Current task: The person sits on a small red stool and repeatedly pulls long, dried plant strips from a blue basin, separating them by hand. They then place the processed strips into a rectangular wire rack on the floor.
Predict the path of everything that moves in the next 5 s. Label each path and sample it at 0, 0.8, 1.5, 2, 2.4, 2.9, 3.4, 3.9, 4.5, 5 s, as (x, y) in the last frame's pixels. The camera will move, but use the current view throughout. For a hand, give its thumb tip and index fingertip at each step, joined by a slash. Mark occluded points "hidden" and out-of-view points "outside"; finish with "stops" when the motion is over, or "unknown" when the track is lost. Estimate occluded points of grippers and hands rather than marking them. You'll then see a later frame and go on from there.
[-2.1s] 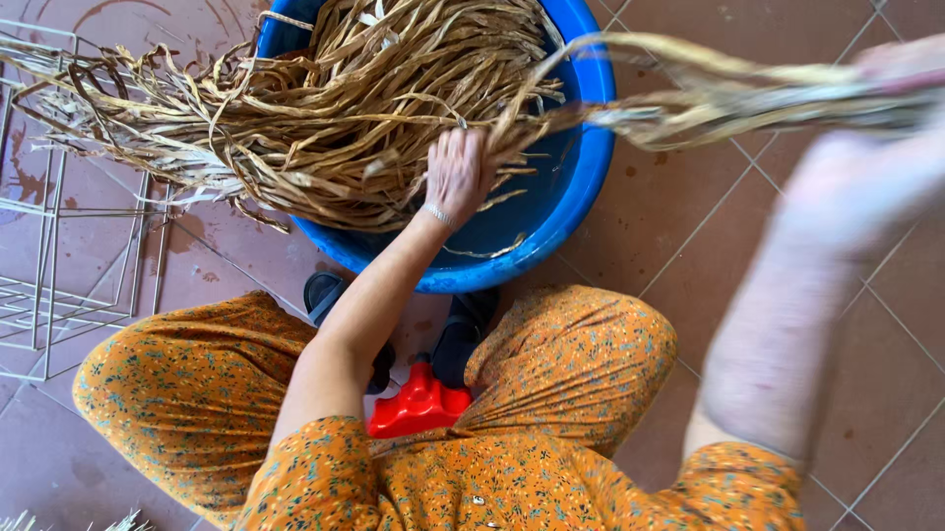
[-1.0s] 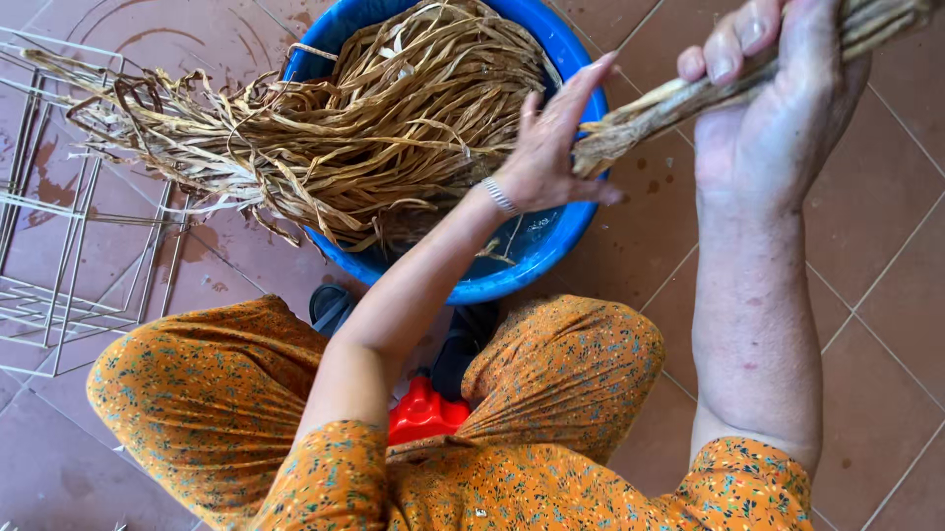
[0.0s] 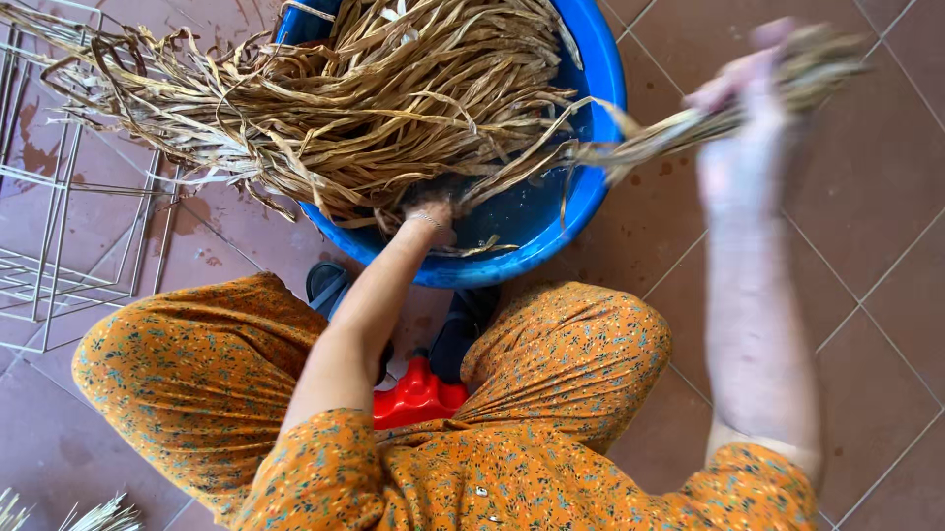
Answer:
bundle of dried plant strips: (650, 143) (676, 147) (410, 86) outside (2, 238) (31, 224) outside outside (67, 355) outside
rectangular wire rack: (71, 192) (71, 192) (71, 192) (71, 192) (71, 192) (71, 192) (71, 192) outside outside (12, 273)
left hand: (448, 234)/(446, 193) (516, 191)/(512, 185) (281, 45)/(277, 46) outside (87, 244)/(125, 241) (124, 231)/(113, 231) outside (15, 344)/outside (188, 317)/(172, 322) outside

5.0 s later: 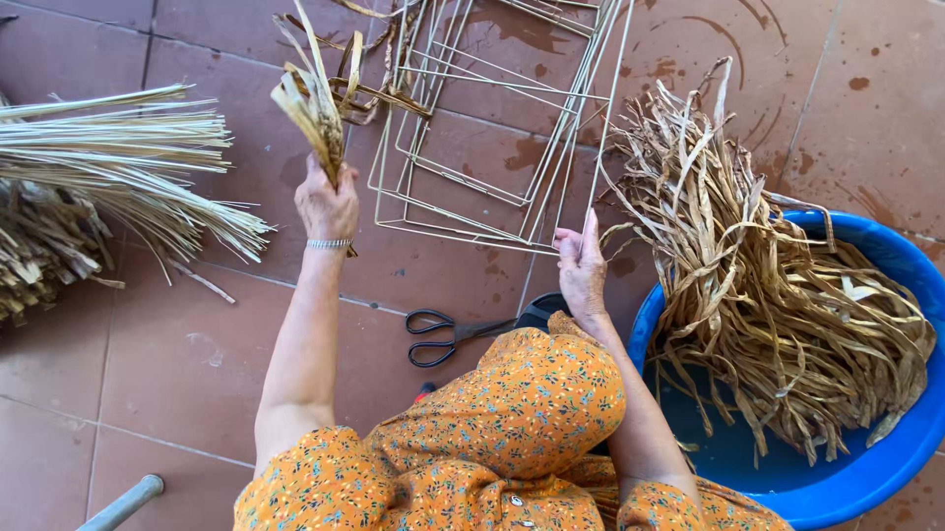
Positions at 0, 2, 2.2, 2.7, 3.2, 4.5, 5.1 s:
bundle of dried plant strips: (317, 115) outside outside (516, 121) (529, 153) (540, 141) (540, 141)
rectangular wire rack: (499, 111) (488, 89) (492, 90) (483, 110) stops
left hand: (354, 168)/(348, 157) outside outside (513, 204)/(516, 199) (530, 212)/(530, 200) (698, 412)/(702, 409) (751, 453)/(747, 445)
right hand: (566, 242)/(592, 210) (582, 236)/(591, 208) (583, 236)/(592, 208) (582, 238)/(592, 213) (551, 265)/(551, 254) (756, 452)/(752, 446) (775, 454)/(764, 435)

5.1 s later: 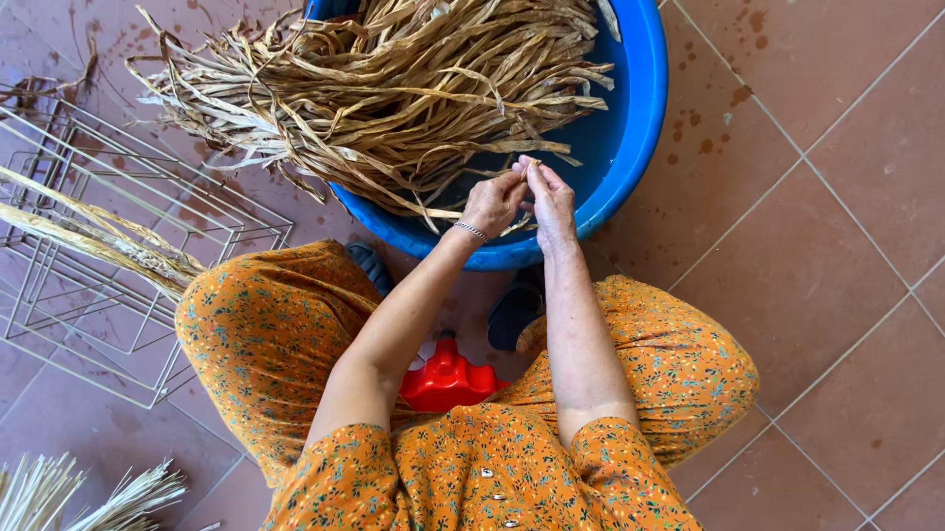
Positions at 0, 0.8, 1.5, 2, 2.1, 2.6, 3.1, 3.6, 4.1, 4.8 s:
bundle of dried plant strips: (495, 174) (473, 163) (590, 181) (537, 222) (531, 222) (522, 225) (540, 190) (611, 181) (630, 178) (564, 230)
left hand: (529, 177)/(530, 173) (567, 181)/(556, 185) (436, 199)/(429, 201) (490, 182)/(493, 175) (500, 176)/(500, 169) (533, 157)/(531, 150) (552, 174)/(543, 177) (519, 218)/(510, 216) (433, 199)/(429, 201) (523, 167)/(518, 168)
right hand: (531, 159)/(519, 155) (665, 95)/(653, 97) (821, 135)/(819, 123) (584, 129)/(578, 139) (551, 140)/(554, 156) (537, 135)/(532, 138) (598, 113)/(580, 122) (815, 89)/(792, 88) (906, 115)/(885, 105) (575, 134)/(581, 134)

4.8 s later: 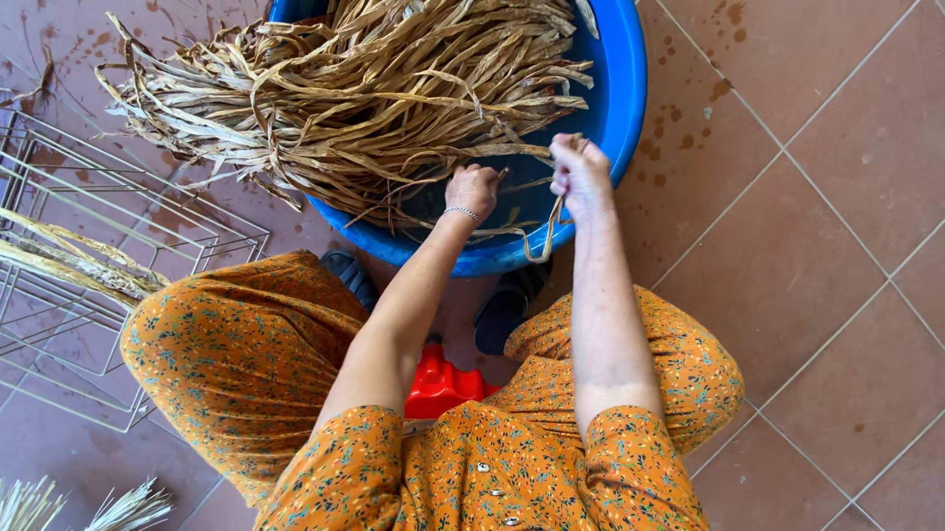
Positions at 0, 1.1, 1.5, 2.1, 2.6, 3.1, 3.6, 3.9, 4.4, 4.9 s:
bundle of dried plant strips: (546, 233) (559, 165) (610, 167) (620, 142) (602, 142) (546, 175) (545, 177) (602, 161) (638, 149) (613, 136)
left hand: (504, 170)/(499, 170) (534, 183)/(530, 188) (473, 208)/(467, 209) (416, 186)/(421, 171) (482, 195)/(482, 190) (514, 150)/(524, 147) (539, 141)/(543, 144) (537, 197)/(536, 202) (460, 210)/(454, 206) (531, 223)/(533, 210)
right hand: (555, 136)/(560, 136) (667, 77)/(646, 83) (849, 72)/(826, 67) (886, 53)/(857, 40) (744, 66)/(724, 60) (527, 120)/(526, 120) (566, 90)/(556, 102) (702, 67)/(695, 79) (858, 71)/(833, 78) (808, 47)/(797, 56)

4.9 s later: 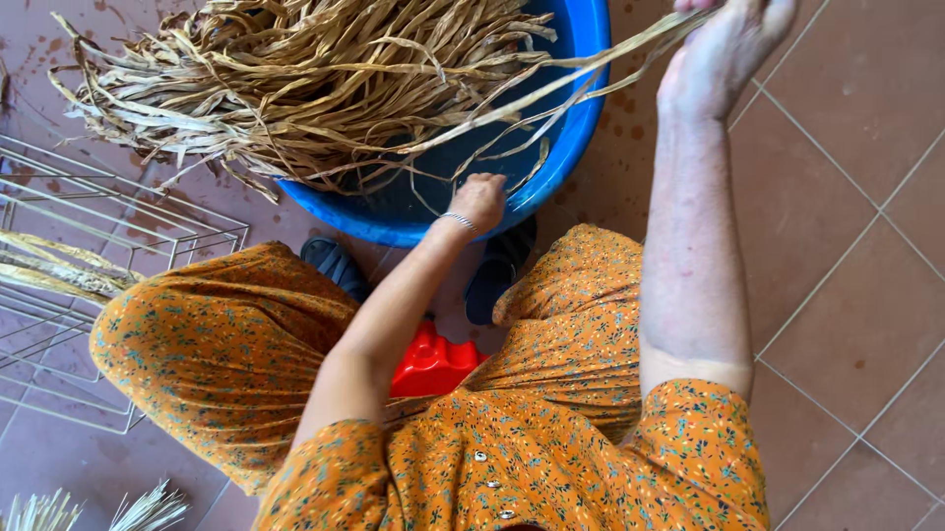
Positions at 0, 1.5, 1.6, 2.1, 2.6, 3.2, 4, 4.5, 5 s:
bundle of dried plant strips: (576, 81) (570, 99) (585, 102) (629, 106) (558, 145) (541, 169) (540, 138) (616, 113) (639, 108)
left hand: (508, 187)/(509, 174) (519, 138)/(519, 148) (514, 156)/(512, 163) (407, 176)/(405, 176) (455, 138)/(457, 124) (480, 117)/(471, 117) (550, 101)/(547, 105) (566, 168)/(554, 166) (457, 195)/(450, 189)
right hand: outside outside outside outside (624, 31)/(603, 59) (542, 78)/(548, 89) (571, 51)/(550, 63) (792, 6)/(773, 7) (884, 10)/(869, 9)

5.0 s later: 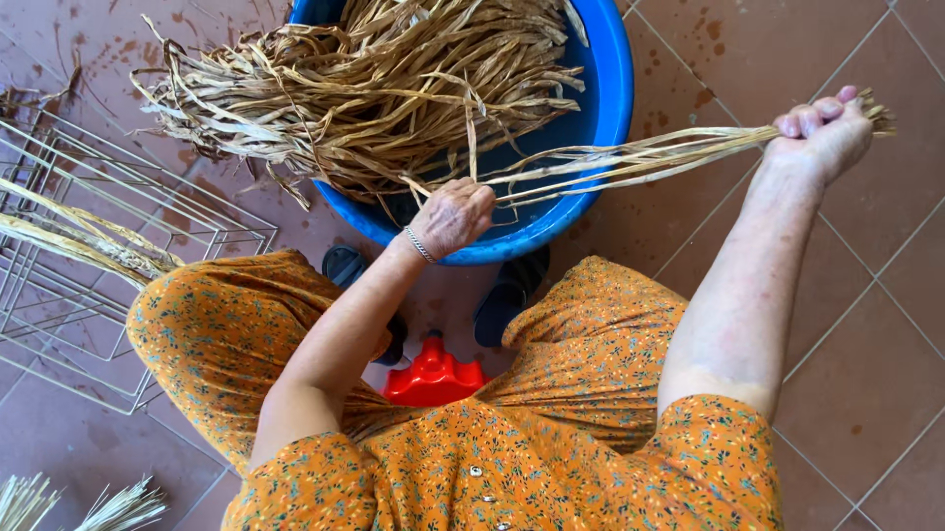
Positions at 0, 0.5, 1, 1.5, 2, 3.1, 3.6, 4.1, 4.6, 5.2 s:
bundle of dried plant strips: (657, 155) (616, 156) (569, 178) (538, 209) (535, 200) (597, 145) (667, 153) (623, 164) (608, 178) (568, 184)
left hand: (484, 216)/(478, 209) (428, 209)/(429, 205) (469, 162)/(462, 158) (499, 221)/(512, 208) (486, 181)/(486, 157) (578, 156)/(576, 165) (481, 215)/(479, 215) (449, 188)/(447, 186) (473, 146)/(470, 143) (525, 181)/(520, 166)
right hand: (877, 93)/(863, 91) (735, 74)/(711, 78) (589, 97)/(596, 106) (530, 152)/(520, 161) (514, 150)/(523, 143) (650, 76)/(629, 84) (869, 100)/(849, 92) (714, 85)/(687, 95) (638, 93)/(647, 95) (583, 104)/(575, 107)

